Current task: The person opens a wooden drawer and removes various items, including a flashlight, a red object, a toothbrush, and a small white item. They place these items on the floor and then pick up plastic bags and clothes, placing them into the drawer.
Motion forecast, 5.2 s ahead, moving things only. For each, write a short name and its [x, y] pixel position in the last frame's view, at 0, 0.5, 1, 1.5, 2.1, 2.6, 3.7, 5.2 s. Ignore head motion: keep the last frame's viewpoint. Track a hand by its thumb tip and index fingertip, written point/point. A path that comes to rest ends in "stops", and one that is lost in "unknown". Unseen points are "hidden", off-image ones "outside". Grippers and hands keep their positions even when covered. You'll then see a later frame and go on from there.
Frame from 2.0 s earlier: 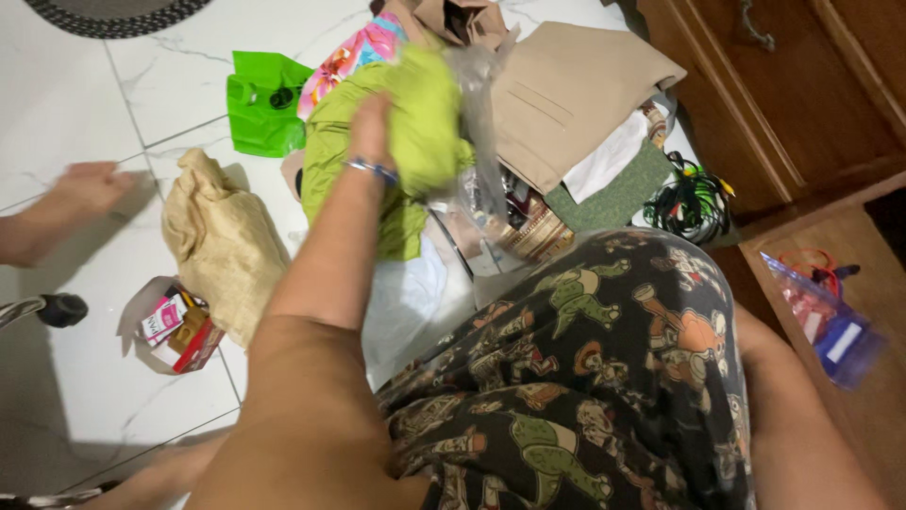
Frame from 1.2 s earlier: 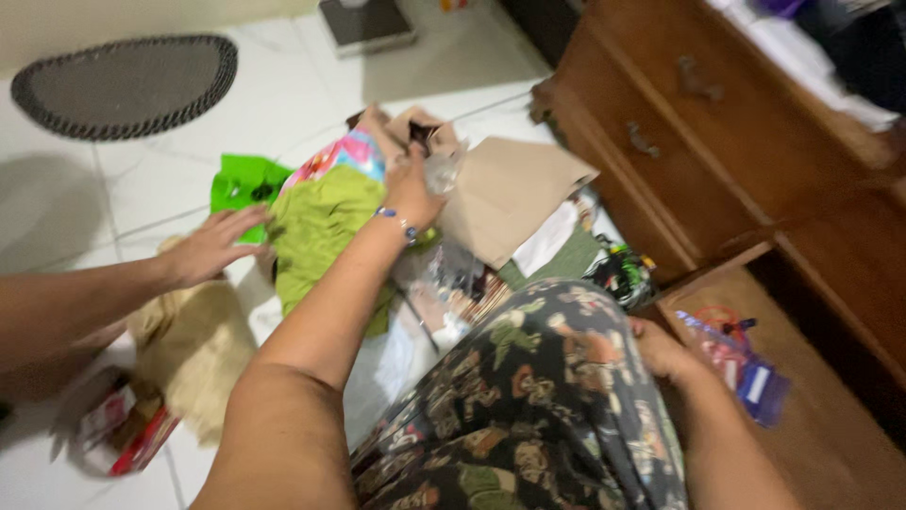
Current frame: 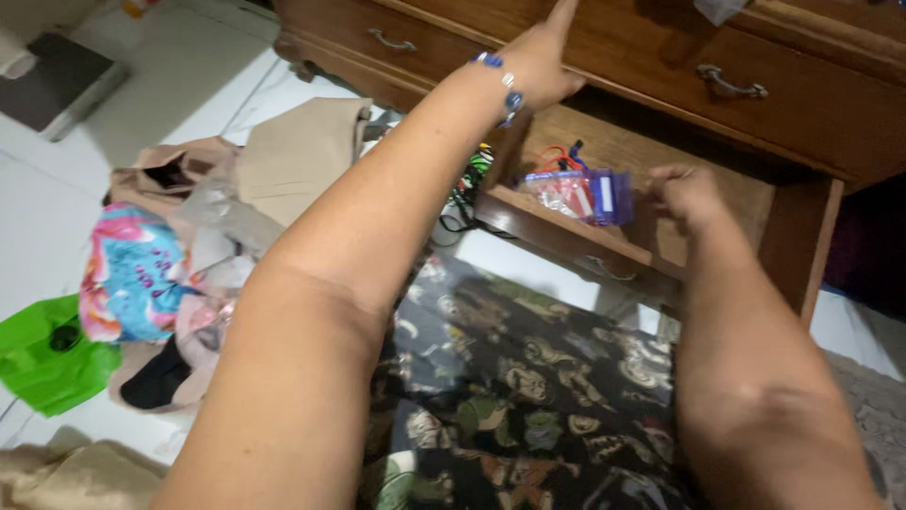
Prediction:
purple-edged clear waterproof pouch: [587, 197] [577, 204] [580, 156] [588, 131] [537, 133] [540, 169] [604, 171] [581, 185]
red-edged clear waterproof pouch: [561, 193] [561, 193] [561, 193] [561, 193] [565, 205] [606, 144] [635, 143] [696, 146]
left hand: [581, 83]/outside [543, 162]/[554, 106] [603, 135]/[603, 126] [599, 114]/[600, 100] [555, 65]/[556, 64] [565, 126]/[572, 120] [616, 144]/[628, 136] [589, 154]/[597, 149]
right hand: [652, 186]/[654, 178] [613, 202]/[619, 206] [630, 119]/[636, 116] [663, 92]/[664, 89] [577, 212]/[599, 196] [624, 141]/[633, 141] [662, 122]/[655, 125] [752, 133]/[758, 133]

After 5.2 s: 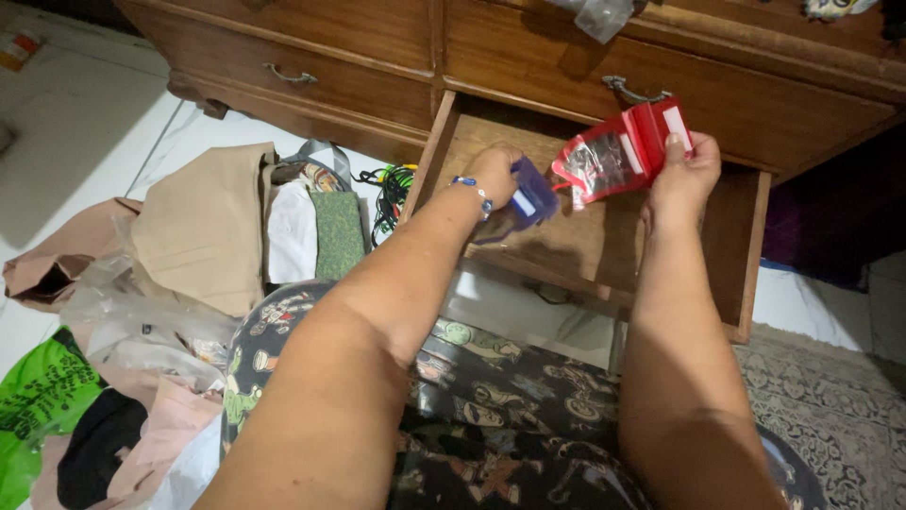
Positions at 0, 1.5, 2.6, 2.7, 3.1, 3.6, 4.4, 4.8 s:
purple-edged clear waterproof pouch: [521, 203] [517, 213] [522, 196] [521, 209] [541, 206] [535, 207] [536, 205] [545, 184]
red-edged clear waterproof pouch: [623, 150] [546, 160] [537, 177] [546, 176] [558, 169] [542, 182] stops
left hand: [521, 175]/[528, 169] [538, 157]/[527, 161] [538, 157]/[539, 128] [540, 159]/[543, 125] [560, 162]/[549, 146] [515, 127]/[534, 139] [533, 184]/[535, 167] [531, 197]/[539, 173]
right hand: [670, 135]/[675, 134] [565, 153]/[564, 152] [565, 140]/[570, 144] [573, 137]/[579, 139] [591, 131]/[611, 125] [574, 156]/[574, 145] [577, 153]/[580, 135] [588, 144]/[594, 124]

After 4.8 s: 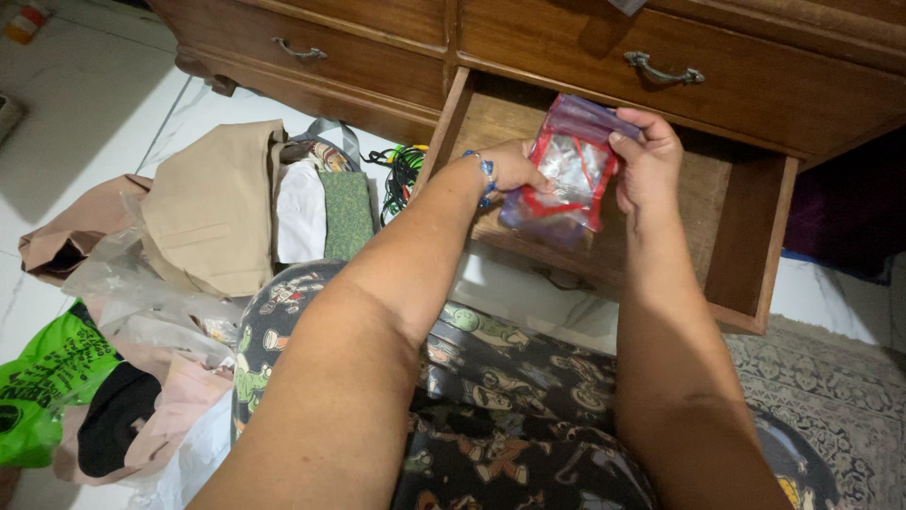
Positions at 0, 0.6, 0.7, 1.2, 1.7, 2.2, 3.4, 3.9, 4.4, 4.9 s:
purple-edged clear waterproof pouch: [563, 177] [543, 175] [550, 162] [566, 155] [541, 141] [538, 163] [465, 215] [460, 197] stops
red-edged clear waterproof pouch: [569, 174] [558, 157] [557, 154] [558, 187] [536, 162] [536, 180] [480, 218] [474, 198] stops
left hand: [549, 189]/[558, 166] [554, 130]/[553, 138] [554, 130]/[550, 129] [551, 195]/[547, 180] [540, 148]/[548, 124] [528, 173]/[550, 141] [433, 161]/[426, 161] [267, 137]/[250, 119] [299, 255]/[226, 206] [305, 254]/[232, 205]
right hand: [611, 137]/[619, 117] [596, 155]/[586, 133] [604, 143]/[599, 119] [602, 136]/[601, 132] [567, 159]/[562, 142] [559, 161]/[562, 145] [492, 214]/[485, 216] [503, 207]/[498, 201] [515, 199]/[513, 194] [520, 197]/[519, 195]

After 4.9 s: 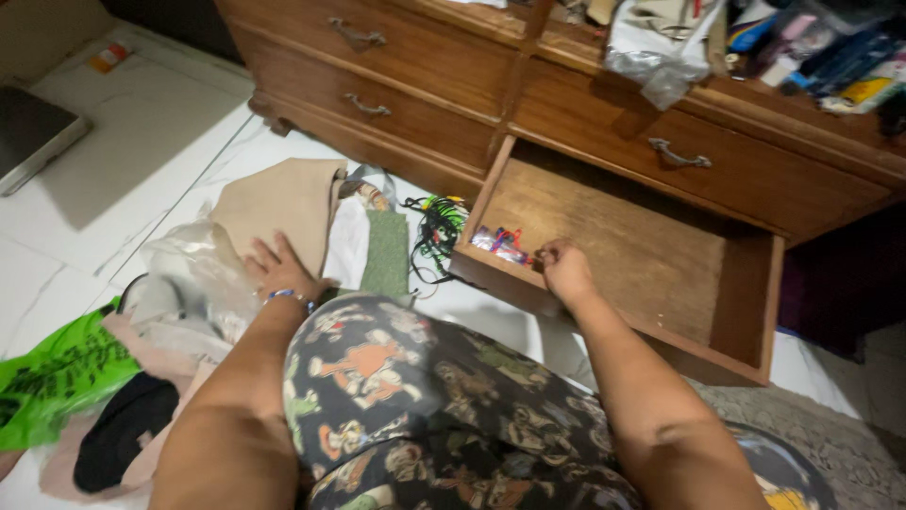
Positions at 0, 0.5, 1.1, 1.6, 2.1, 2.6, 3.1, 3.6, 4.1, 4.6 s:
clear plastic bag: [198, 276] [198, 276] [198, 276] [198, 276] [198, 276] [196, 331] [170, 355] [166, 376] [98, 370] [235, 327]
left hand: [336, 284]/[276, 229] [272, 272]/[258, 234] [322, 283]/[277, 226] [241, 288]/[211, 252] [214, 365]/[178, 335] [185, 267]/[184, 268] [153, 349]/[160, 337] [171, 362]/[163, 352] [137, 312]/[142, 293] [248, 344]/[237, 309]

